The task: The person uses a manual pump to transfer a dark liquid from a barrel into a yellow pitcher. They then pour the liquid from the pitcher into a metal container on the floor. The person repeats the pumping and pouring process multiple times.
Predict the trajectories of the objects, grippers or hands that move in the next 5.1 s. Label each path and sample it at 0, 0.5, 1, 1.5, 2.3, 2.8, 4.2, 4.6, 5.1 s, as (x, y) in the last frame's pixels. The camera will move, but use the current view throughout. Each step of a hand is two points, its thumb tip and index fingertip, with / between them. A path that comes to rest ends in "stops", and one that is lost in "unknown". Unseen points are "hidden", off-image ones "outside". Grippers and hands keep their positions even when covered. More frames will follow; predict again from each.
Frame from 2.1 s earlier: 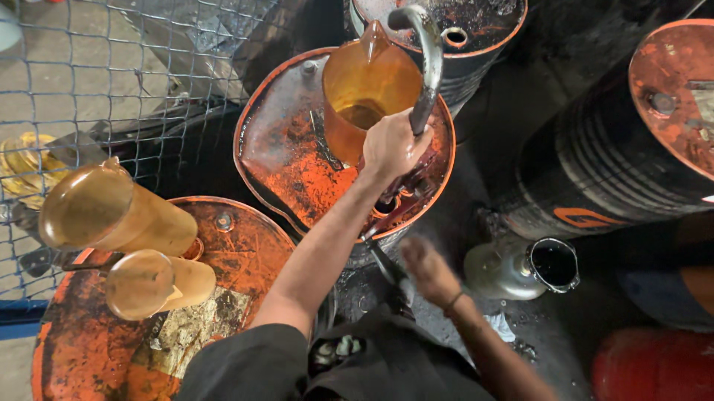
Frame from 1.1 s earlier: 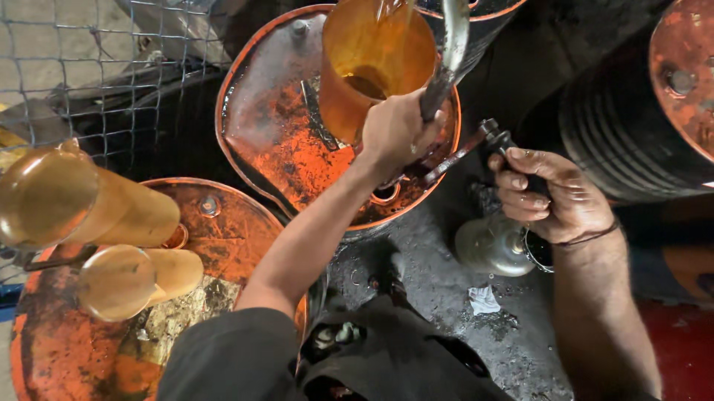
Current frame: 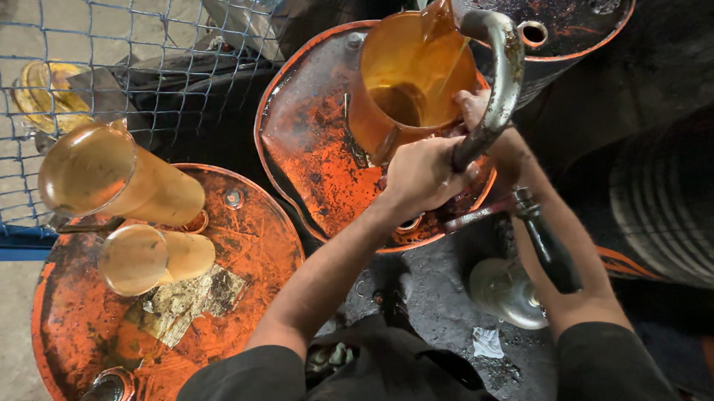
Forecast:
large yellow pitcher: (411, 82) (406, 98) stops
left hand: (475, 172)/(469, 161) (474, 167)/(471, 151) (479, 159)/(470, 149) (480, 165)/(474, 156) (479, 161)/(472, 152) (485, 166)/(481, 152) (478, 158)/(472, 142) (485, 163)/(477, 149) (485, 166)/(479, 147)
right hand: (450, 96)/(449, 107) (546, 90)/(509, 120) (517, 224)/(553, 191) (506, 219)/(512, 223) (454, 259)/(446, 269) (495, 220)/(486, 213) (383, 284)/(384, 276) (540, 245)/(529, 238) (453, 236)/(445, 228)

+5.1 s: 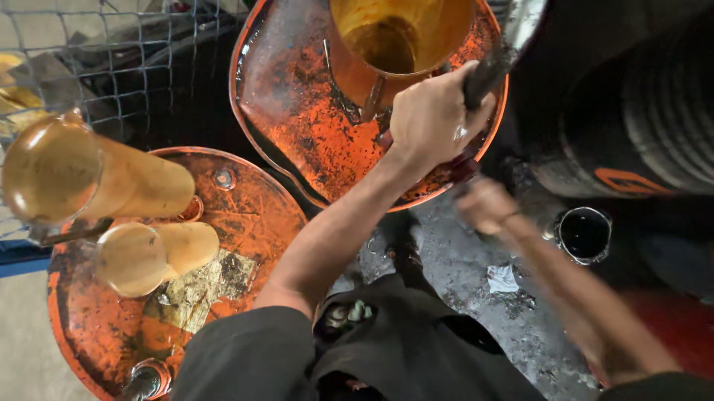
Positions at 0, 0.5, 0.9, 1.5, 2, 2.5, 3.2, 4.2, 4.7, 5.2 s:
metal hand-crank barrel pump: (482, 80) (482, 69) (483, 85) (460, 67) (481, 76) (494, 89) (476, 66) (469, 76) (489, 81) (488, 95)
left hand: (493, 95)/(485, 73) (490, 90)/(481, 72) (491, 99)/(482, 87) (480, 83)/(466, 77) (489, 92)/(481, 78) (495, 97)/(484, 84) (483, 85)/(474, 72) (480, 96)/(471, 78) (495, 99)/(482, 86) (496, 102)/(482, 84)
right hand: (461, 181)/(451, 173) (477, 256)/(458, 246) (580, 151)/(577, 146) (407, 228)/(409, 222) (562, 198)/(542, 176) (529, 146)/(533, 135) (423, 258)/(420, 251) (404, 236)/(407, 237) (565, 173)/(546, 165) (460, 184)/(450, 182)

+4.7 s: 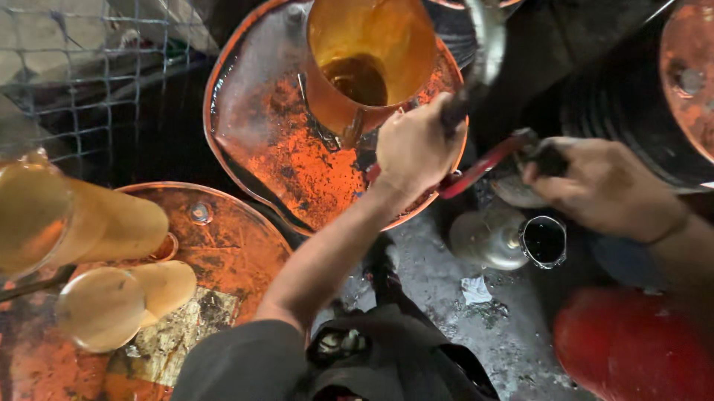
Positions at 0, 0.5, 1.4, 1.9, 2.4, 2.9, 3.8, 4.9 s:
metal hand-crank barrel pump: (459, 108) (455, 120) (468, 121) (438, 99) (455, 104) (452, 109) (451, 104) (447, 100)
left hand: (465, 124)/(452, 112) (466, 126)/(452, 110) (469, 132)/(456, 117) (452, 115)/(443, 95) (467, 116)/(453, 100) (462, 121)/(451, 102) (460, 116)/(449, 100) (450, 112)/(442, 92)
right hand: (533, 186)/(516, 180) (434, 202)/(425, 201) (538, 147)/(543, 138) (392, 235)/(396, 230) (527, 192)/(522, 182) (476, 166)/(482, 163) (517, 195)/(516, 184) (477, 245)/(466, 233)

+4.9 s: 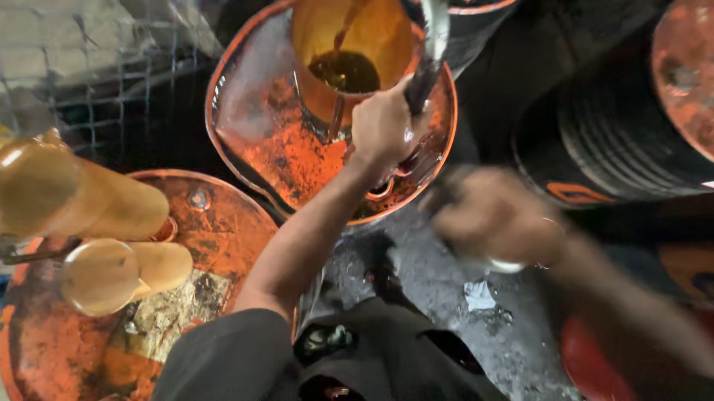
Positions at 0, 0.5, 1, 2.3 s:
metal hand-crank barrel pump: (422, 87) (428, 116) (408, 89) (416, 86)
left hand: (428, 101)/(421, 83) (435, 121)/(425, 103) (423, 102)/(413, 90) (428, 99)/(419, 83)
right hand: (450, 223)/(439, 212) (494, 161)/(491, 160) (374, 254)/(379, 256) (379, 256)/(383, 248)

